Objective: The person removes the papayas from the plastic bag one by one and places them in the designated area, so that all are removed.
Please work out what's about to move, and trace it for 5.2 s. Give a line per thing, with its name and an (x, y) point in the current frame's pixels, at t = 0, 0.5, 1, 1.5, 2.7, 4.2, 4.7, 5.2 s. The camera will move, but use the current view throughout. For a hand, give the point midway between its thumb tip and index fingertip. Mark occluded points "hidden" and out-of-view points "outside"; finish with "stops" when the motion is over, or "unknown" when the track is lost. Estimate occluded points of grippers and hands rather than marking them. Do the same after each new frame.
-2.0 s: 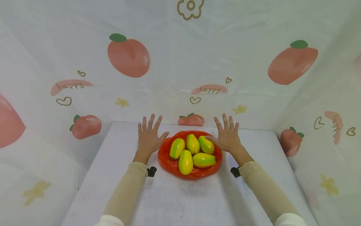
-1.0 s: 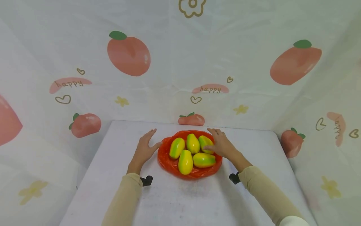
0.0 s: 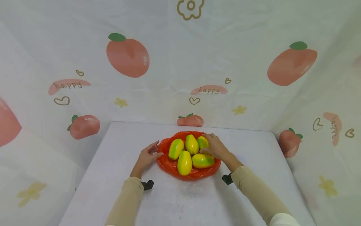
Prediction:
yellow-green papaya: (204, 144) (203, 144) (202, 144) (202, 144) (206, 136) (228, 139) (230, 139) (230, 141)
right hand: (200, 144) (200, 147) (200, 148) (200, 147) (205, 137) (229, 140) (231, 141) (232, 142)

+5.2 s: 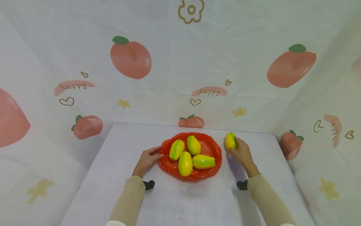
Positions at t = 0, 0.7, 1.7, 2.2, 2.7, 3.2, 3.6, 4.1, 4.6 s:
right hand: (233, 143) (235, 140) (221, 141) (210, 145) (202, 151) (196, 157) (194, 160) (195, 162) (196, 163)

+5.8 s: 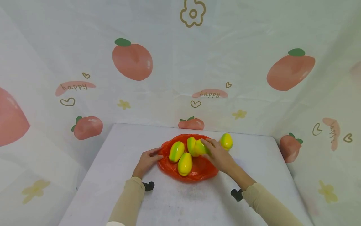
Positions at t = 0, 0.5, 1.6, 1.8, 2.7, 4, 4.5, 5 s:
yellow-green papaya: (203, 148) (212, 142) (236, 137) (238, 138) (241, 142) (245, 141) (257, 144) (257, 144)
right hand: (200, 149) (210, 143) (235, 137) (237, 137) (241, 142) (239, 141) (229, 140) (214, 142)

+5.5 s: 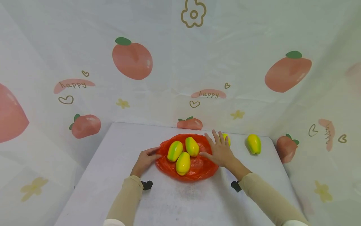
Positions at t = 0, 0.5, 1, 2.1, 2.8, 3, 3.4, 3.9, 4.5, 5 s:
yellow-green papaya: (192, 147) (192, 147) (192, 147) (191, 146) (191, 143) (191, 142) (194, 140) (202, 138) (213, 138) (222, 139)
right hand: (201, 144) (193, 145) (187, 146) (186, 149) (186, 146) (186, 146) (190, 143) (199, 141) (211, 141) (221, 141)

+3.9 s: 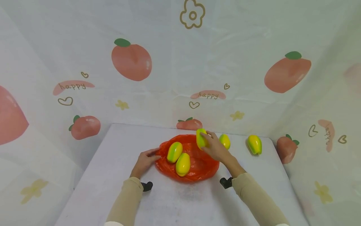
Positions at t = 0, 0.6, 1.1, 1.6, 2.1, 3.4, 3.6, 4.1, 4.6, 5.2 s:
yellow-green papaya: (202, 139) (212, 139) (222, 139) (231, 142) (238, 145) (238, 148) stops
right hand: (199, 141) (210, 141) (220, 142) (231, 144) (237, 147) (238, 149) (238, 147) (232, 143) (220, 142) (206, 149)

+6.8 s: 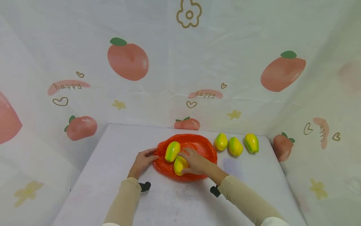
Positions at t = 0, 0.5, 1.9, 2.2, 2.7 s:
yellow-green papaya: (180, 164) (181, 164) (182, 163) (184, 159) (192, 152)
right hand: (177, 165) (175, 167) (178, 165) (180, 162) (188, 155)

